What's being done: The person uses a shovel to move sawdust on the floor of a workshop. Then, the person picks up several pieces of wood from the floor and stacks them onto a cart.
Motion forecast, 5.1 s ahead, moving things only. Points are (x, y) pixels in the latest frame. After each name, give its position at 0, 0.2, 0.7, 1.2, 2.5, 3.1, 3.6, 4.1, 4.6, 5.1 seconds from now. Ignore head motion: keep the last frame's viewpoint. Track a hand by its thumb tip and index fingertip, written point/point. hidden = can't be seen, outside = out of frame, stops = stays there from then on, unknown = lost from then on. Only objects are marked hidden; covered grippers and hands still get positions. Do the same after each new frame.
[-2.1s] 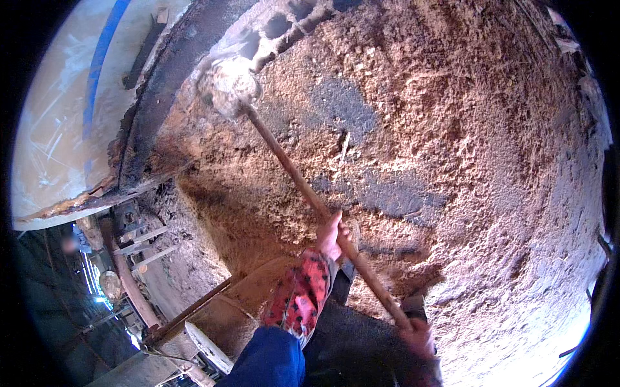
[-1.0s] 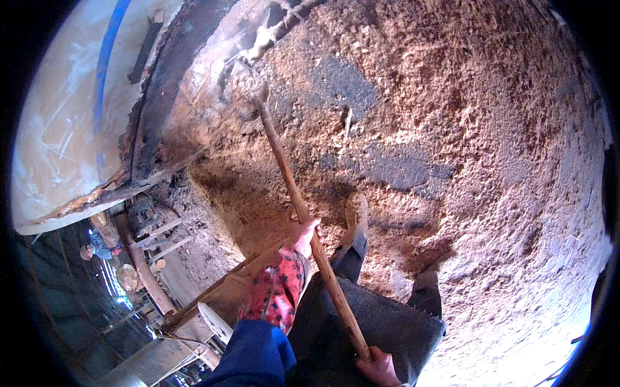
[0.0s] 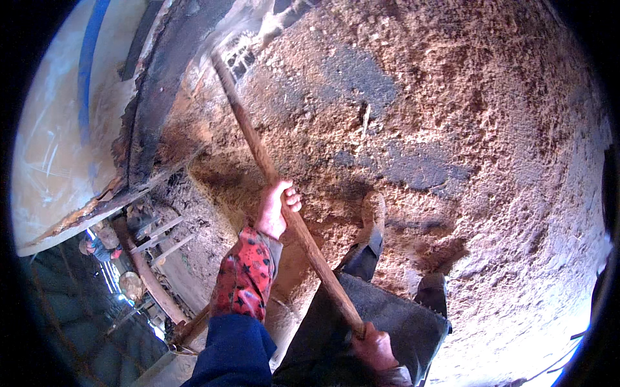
long wooden-handled shovel: (260, 155) (261, 176) (270, 165) (255, 154) (274, 181) (245, 157) (279, 193) (291, 183) (245, 157) (258, 197)
left hand: (290, 181)/(287, 186) (296, 208)/(295, 214) (312, 214)/(307, 221) (289, 202)/(286, 208) (330, 245)/(326, 250) (278, 181)/(275, 185) (333, 239)/(332, 244) (372, 279)/(367, 283) (277, 168)/(276, 176) (303, 211)/(301, 218)
right hand: (352, 337)/(363, 333) (376, 349)/(385, 346) (355, 358)/(360, 352) (328, 354)/(331, 346) (381, 369)/(387, 365) (350, 329)/(358, 320) (404, 373)/(408, 363) (417, 379)/(425, 370) (349, 318)/(359, 309) (379, 374)/(385, 367)

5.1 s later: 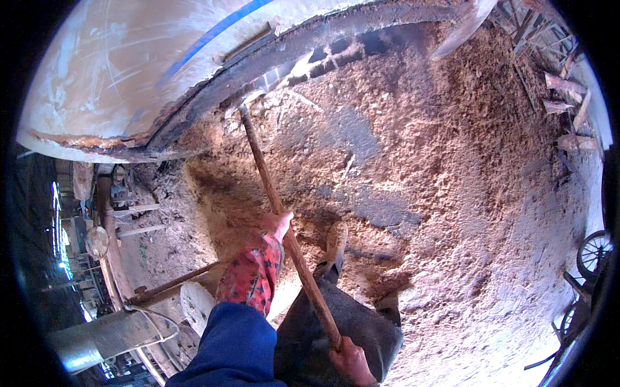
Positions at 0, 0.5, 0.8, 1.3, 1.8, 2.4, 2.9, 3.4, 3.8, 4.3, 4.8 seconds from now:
long wooden-handled shovel: (268, 186) (294, 228) (297, 217) (315, 148) (314, 160) (320, 154) (324, 144) (334, 184) (331, 199) (317, 219) (298, 238)
left hand: (291, 212)/(288, 217) (332, 286)/(327, 290) (349, 300)/(344, 302) (342, 193)/(338, 197) (343, 208)/(336, 214) (344, 206)/(338, 211) (340, 195)/(335, 198) (365, 259)/(361, 261) (352, 236)/(347, 242) (355, 279)/(352, 284) (338, 270)/(333, 278)
right hand: (333, 349)/(339, 343) outside outside (357, 299)/(366, 298) (350, 332)/(358, 333) (343, 328)/(351, 329) (334, 319)/(339, 317) outside outside outside outside

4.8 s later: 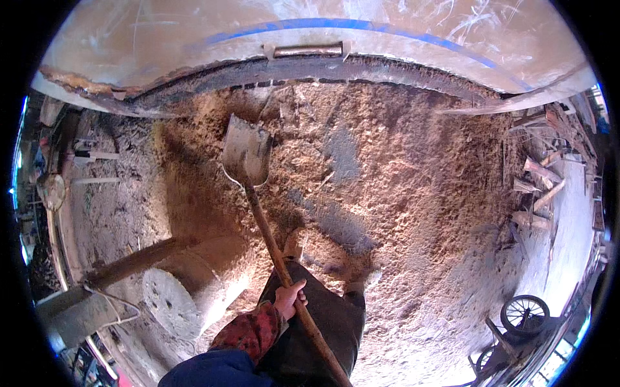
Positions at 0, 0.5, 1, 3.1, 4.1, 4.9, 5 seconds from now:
long wooden-handled shovel: (269, 242) (361, 250) (408, 239) (359, 195) (388, 224) (316, 192) (315, 193)
left hand: (305, 282)/(299, 288) (408, 293)/(406, 297) (464, 273)/(465, 280) (362, 236)/(360, 240) (423, 259)/(423, 264) (347, 224)/(346, 228) (350, 227)/(349, 231)
right hand: outside outside (544, 366)/(551, 360) (369, 368)/(369, 366) (494, 379)/(499, 378) (418, 346)/(426, 341) (422, 345)/(427, 340)

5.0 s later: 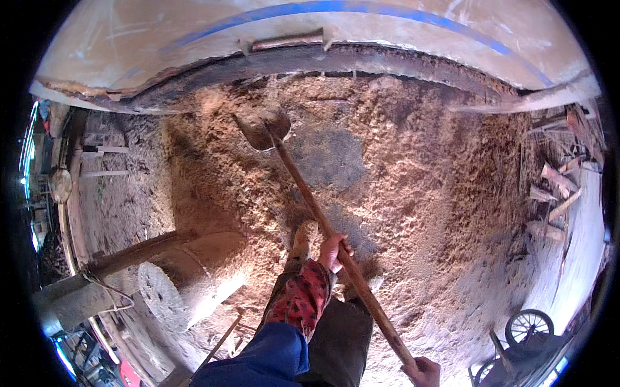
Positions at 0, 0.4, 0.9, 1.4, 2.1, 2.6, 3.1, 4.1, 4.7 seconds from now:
long wooden-handled shovel: (307, 195) (306, 178) (286, 196) (289, 162) (298, 181) (284, 173) (288, 200) (249, 180) (259, 214)
left hand: (346, 233)/(344, 238) (352, 223)/(350, 229) (315, 248)/(312, 251) (300, 194)/(295, 197) (308, 217)/(305, 220) (299, 217)/(295, 220) (310, 252)/(307, 254) (277, 221)/(274, 227) (310, 282)/(308, 288)
right hand: (408, 367)/(415, 362) (427, 365)/(437, 358) (356, 370)/(360, 371) (327, 326)/(327, 329) (345, 344)/(344, 347) (341, 345)/(342, 349) (334, 380)/(340, 381) (316, 360)/(321, 355) outside

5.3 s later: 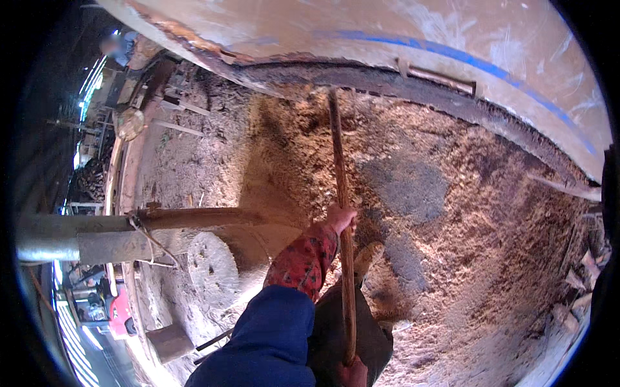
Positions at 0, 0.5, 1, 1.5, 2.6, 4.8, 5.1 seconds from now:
long wooden-handled shovel: (341, 179) (350, 213) (368, 240) (415, 291) (343, 213) (387, 377) (401, 372)
left hand: (356, 210)/(353, 213) (374, 269)/(370, 273) (406, 325)/(405, 327) (448, 348)/(443, 355) (362, 252)/(358, 255) outside outside
right hand: (339, 360)/(348, 355) (361, 382)/(369, 379) outside unknown

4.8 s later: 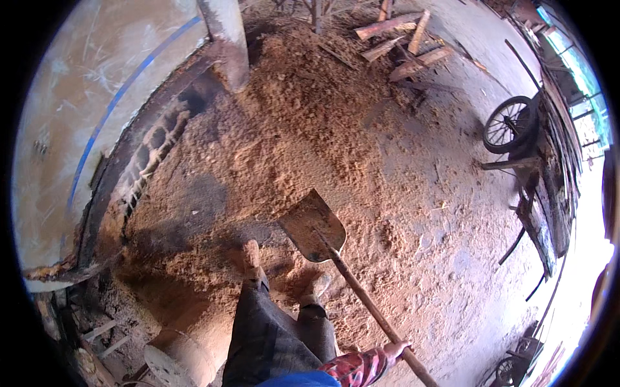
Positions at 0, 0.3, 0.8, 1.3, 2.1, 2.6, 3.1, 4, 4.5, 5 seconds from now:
long wooden-handled shovel: (356, 288) (346, 273) (248, 187) (206, 160) (235, 187) (263, 203) (208, 169) (206, 208) (220, 218) (187, 189)
left hand: (410, 341)/(409, 343) (398, 320)/(398, 325) (304, 235)/(310, 246) (229, 186)/(227, 194) (263, 227)/(267, 233) (301, 231)/(302, 238) (230, 181)/(229, 185) (257, 256)/(255, 260) (270, 268)/(267, 270) (214, 215)/(212, 218)

